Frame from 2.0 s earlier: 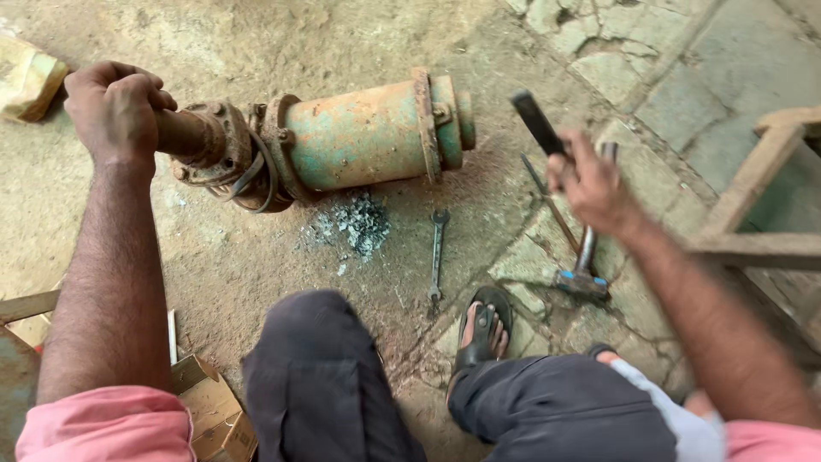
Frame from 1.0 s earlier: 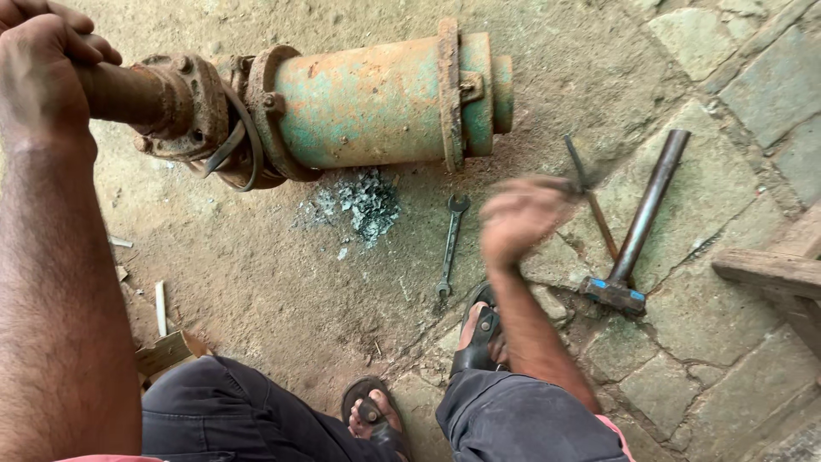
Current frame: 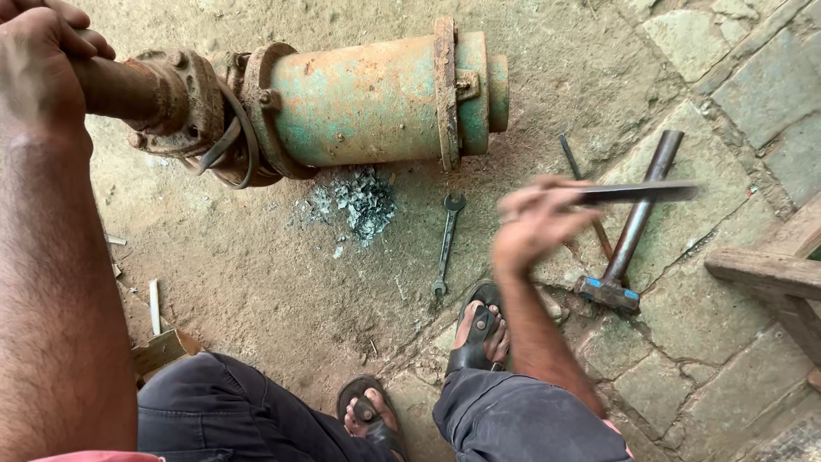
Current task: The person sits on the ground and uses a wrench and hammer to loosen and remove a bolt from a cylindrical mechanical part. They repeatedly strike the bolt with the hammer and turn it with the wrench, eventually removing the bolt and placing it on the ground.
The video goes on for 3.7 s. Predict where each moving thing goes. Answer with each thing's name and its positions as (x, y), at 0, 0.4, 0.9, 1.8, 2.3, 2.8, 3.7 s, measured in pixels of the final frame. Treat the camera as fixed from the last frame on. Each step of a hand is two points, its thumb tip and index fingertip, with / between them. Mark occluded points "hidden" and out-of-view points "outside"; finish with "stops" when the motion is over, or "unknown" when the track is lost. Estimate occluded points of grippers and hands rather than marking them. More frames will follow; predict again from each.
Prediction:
flat dark steel chisel: (622, 194) (588, 151) (633, 162) (545, 142) (513, 152) (431, 181) (495, 149)
left hand: (77, 58)/(68, 32) (66, 38)/(64, 4) (63, 35)/(70, 6) (59, 40)/(71, 15) (63, 32)/(68, 12) (74, 49)/(74, 15) (63, 37)/(80, 11)
right hand: (547, 190)/(547, 180) (537, 180)/(532, 173) (578, 178)/(574, 170) (521, 169)/(517, 165) (496, 182)/(496, 182) (449, 205)/(445, 205) (472, 168)/(471, 182)

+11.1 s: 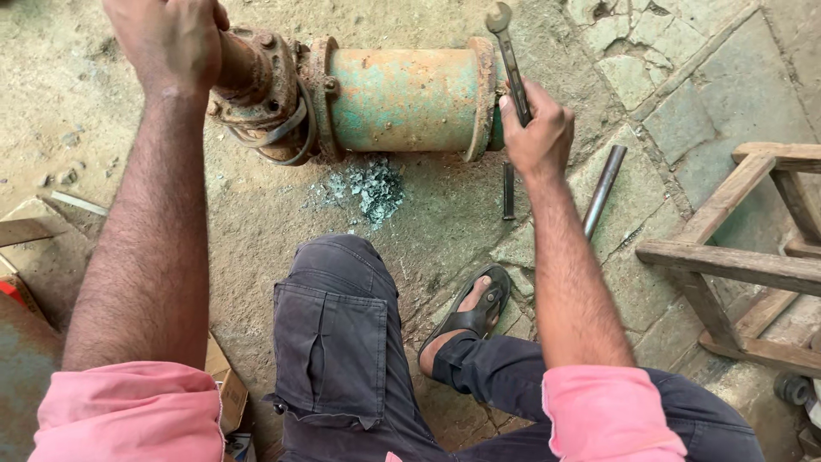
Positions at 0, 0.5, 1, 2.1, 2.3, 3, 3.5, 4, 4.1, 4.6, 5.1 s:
open-ended steel wrench: (513, 71) (489, 92) hidden (663, 115) (483, 155) (571, 126) (559, 129) (555, 134) (632, 100) stops
right hand: (510, 101)/(518, 88) (509, 92)/(516, 91) outside/(611, 2) (572, 155)/(574, 132) (499, 184)/(499, 154) (577, 165)/(570, 154) (576, 164)/(570, 140) (565, 172)/(564, 141) (607, 151)/(620, 116) (607, 142)/(621, 104) (601, 154)/(622, 116)

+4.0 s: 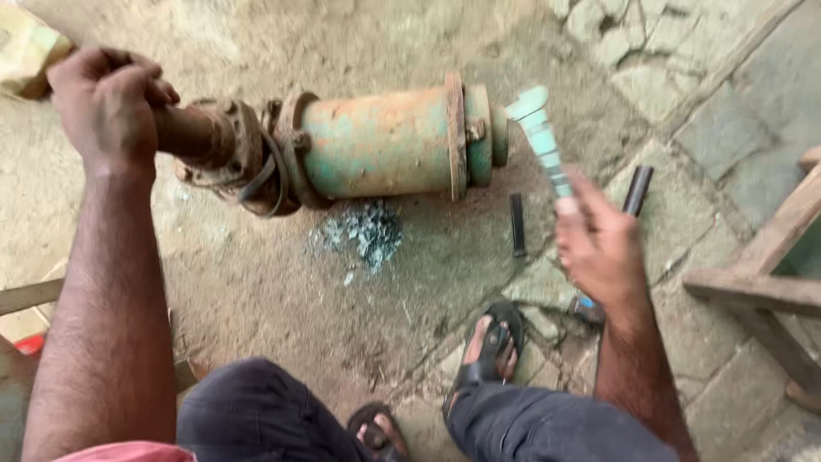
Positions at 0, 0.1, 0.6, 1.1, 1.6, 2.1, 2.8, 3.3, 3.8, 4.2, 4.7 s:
open-ended steel wrench: (550, 163) (628, 120) (632, 120) (635, 123) (636, 122) (527, 181) (650, 106) (642, 84) (559, 97) (627, 83) (613, 106)
left hand: (141, 66)/(149, 56) (142, 69)/(154, 57) (139, 63)/(150, 59) (140, 66)/(160, 61) (138, 67)/(150, 55) (136, 65)/(148, 54) (137, 87)/(148, 69) (136, 84)/(145, 68) (141, 75)/(152, 67) stops
right hand: (565, 204)/(562, 169) (605, 179)/(618, 139) (601, 170)/(614, 126) (600, 183)/(621, 139) (572, 189)/(568, 184) (553, 203)/(560, 188) (629, 97)/(623, 87) (630, 83)/(612, 74) (570, 84)/(549, 84) (594, 79)/(572, 76) (573, 93)/(550, 100)

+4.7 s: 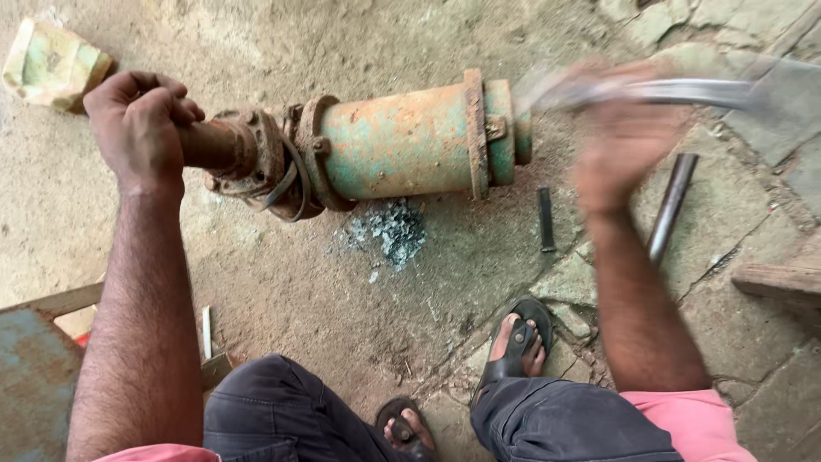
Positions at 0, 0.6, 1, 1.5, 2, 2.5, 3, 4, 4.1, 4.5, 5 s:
rusty green cylindrical pump: (358, 149) (356, 149) (355, 149) (355, 148) (356, 150) (358, 149) (361, 148) (363, 142) (363, 143) (357, 146) (341, 154)
open-ended steel wrench: (648, 91) (589, 115) (588, 113) (587, 116) (579, 116) (576, 130) (506, 225) (526, 275) (524, 273) (547, 268) (530, 258)
left hand: (171, 89)/(179, 77) (166, 82)/(169, 72) (168, 86)/(175, 74) (169, 85)/(177, 78) (168, 92)/(173, 81) (171, 89)/(175, 83) (171, 91)/(182, 80) (174, 77)/(184, 69) (170, 80)/(179, 69) (160, 89)/(170, 76) (141, 121)/(142, 96)
right hand: (603, 79)/(577, 88) (566, 104)/(547, 108) (587, 93)/(560, 97) (560, 101)/(542, 102) (560, 99)/(549, 96) (552, 117)/(534, 124) (493, 231)/(486, 238) (522, 282)/(531, 274) (519, 279)/(527, 276) (530, 263)/(525, 252) (517, 284)/(508, 271)

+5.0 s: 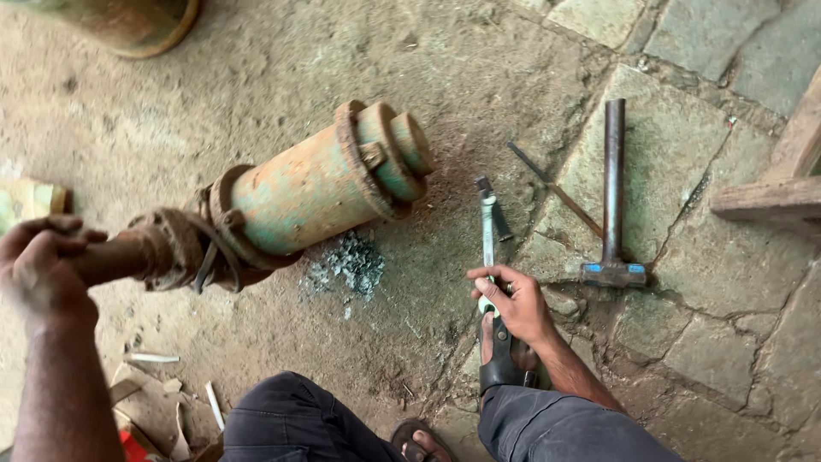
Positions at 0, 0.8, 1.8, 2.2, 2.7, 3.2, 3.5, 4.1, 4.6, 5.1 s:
open-ended steel wrench: (489, 250) (452, 193) (454, 194) (484, 190) (511, 277) (475, 257) (654, 157) (574, 169) (560, 166) (544, 175)
left hand: (75, 249)/(66, 229) (61, 255)/(46, 224) (65, 251)/(48, 222) (65, 250)/(55, 224) (66, 241)/(66, 217) (65, 237)/(67, 213) (69, 234)/(66, 209) (69, 233)/(64, 206) (65, 233)/(63, 210) (65, 236)/(65, 215)
right hand: (482, 280)/(472, 269) (466, 208)/(457, 190) (458, 224)/(452, 193) (509, 216)/(511, 207) (500, 249)/(490, 228) (479, 254)/(468, 240) (605, 176)/(610, 155) (515, 187)/(515, 174) (524, 185)/(502, 171) (489, 193)/(499, 163)

